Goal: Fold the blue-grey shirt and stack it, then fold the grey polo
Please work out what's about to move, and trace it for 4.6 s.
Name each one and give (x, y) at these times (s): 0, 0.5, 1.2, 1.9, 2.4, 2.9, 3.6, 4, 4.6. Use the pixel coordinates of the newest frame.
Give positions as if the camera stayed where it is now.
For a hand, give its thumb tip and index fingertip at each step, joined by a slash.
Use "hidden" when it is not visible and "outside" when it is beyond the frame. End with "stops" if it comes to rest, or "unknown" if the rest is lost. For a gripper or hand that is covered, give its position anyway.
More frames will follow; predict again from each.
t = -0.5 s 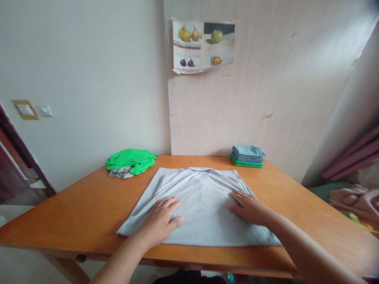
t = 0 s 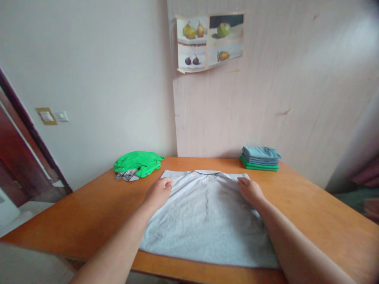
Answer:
left hand: (171, 183)/(174, 185) (172, 179)/(170, 179) (184, 184)/(181, 184) (189, 185)/(182, 179) (191, 185)/(188, 180) (194, 185)/(189, 178) (202, 195)/(198, 182) (198, 191)/(193, 182) (199, 193)/(190, 181)

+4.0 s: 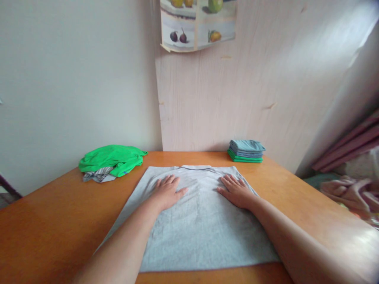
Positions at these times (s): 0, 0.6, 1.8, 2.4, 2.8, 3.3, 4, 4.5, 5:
left hand: (187, 189)/(181, 179) (188, 191)/(178, 178) (171, 182)/(170, 178) (173, 185)/(171, 180) (173, 184)/(170, 178) (166, 173)/(166, 172) (147, 189)/(147, 190) (153, 186)/(155, 184) (161, 191)/(160, 186)
right hand: (218, 189)/(220, 179) (223, 181)/(224, 176) (235, 175)/(235, 174) (241, 173)/(241, 172) (243, 171)/(243, 170) (224, 180)/(225, 182) (222, 182)/(224, 185) (222, 182)/(224, 184) (234, 171)/(236, 173)

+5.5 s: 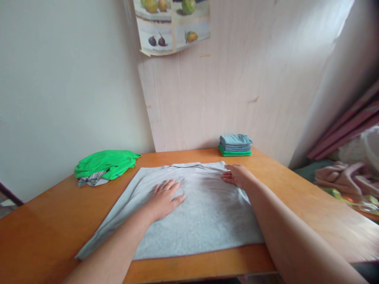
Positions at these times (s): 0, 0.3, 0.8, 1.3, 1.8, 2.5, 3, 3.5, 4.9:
left hand: (184, 197)/(181, 184) (184, 198)/(181, 185) (167, 172)/(168, 175) (165, 172)/(163, 173) (162, 169)/(162, 171) (193, 166)/(193, 168) (211, 172)/(210, 170) (188, 169)/(189, 168) (180, 188)/(177, 178)
right hand: (223, 167)/(225, 167) (225, 166)/(227, 167) (223, 165)/(225, 167) (221, 167)/(222, 169) (222, 167)/(223, 169) (235, 161)/(235, 161) (237, 160)/(235, 160) (228, 164)/(227, 165) (206, 183)/(209, 174)

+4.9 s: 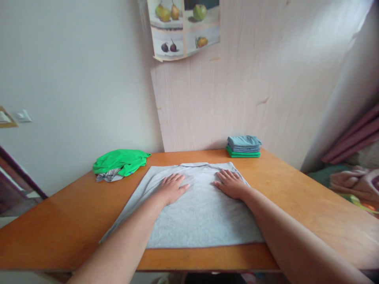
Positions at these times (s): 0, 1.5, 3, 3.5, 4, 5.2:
grey polo shirt: (193, 202) (194, 203) (194, 207) (193, 206) (194, 206) (192, 216)
left hand: (188, 187)/(185, 177) (155, 217)/(155, 204) (156, 181)/(157, 177) (167, 176)/(166, 164) (167, 177)/(163, 175) (141, 223)/(148, 220)
right hand: (213, 183)/(216, 174) (238, 205)/(238, 193) (229, 175)/(227, 172) (215, 172)/(214, 165) (217, 170)/(215, 169) (245, 218)/(241, 216)

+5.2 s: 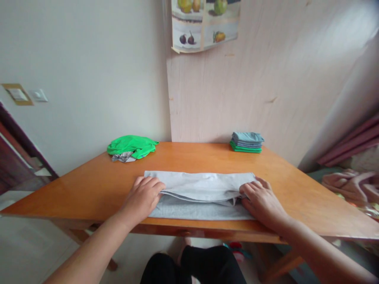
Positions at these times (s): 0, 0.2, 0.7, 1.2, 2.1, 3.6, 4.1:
left hand: (158, 194)/(163, 192) (160, 192)/(170, 187) (164, 197)/(168, 199) (177, 206)/(180, 207) (146, 202)/(152, 203) (156, 172)/(154, 169) (177, 183)/(177, 175)
right hand: (245, 197)/(241, 196) (239, 198)/(229, 188) (240, 205)/(230, 198) (240, 209)/(225, 202) (270, 208)/(262, 204) (233, 191)/(230, 180) (243, 194)/(238, 188)

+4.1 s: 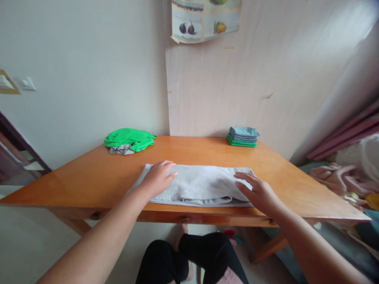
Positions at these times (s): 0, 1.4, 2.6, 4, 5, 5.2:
left hand: (176, 173)/(177, 167) (215, 200)/(220, 201) (214, 201)/(218, 203) (208, 205)/(213, 198) (206, 203)/(210, 199) (193, 200)/(201, 198)
right hand: (238, 183)/(234, 178) (237, 205)/(235, 209) (269, 197)/(268, 197) (221, 204)/(220, 202) (220, 205)/(222, 210) (220, 202)/(216, 205)

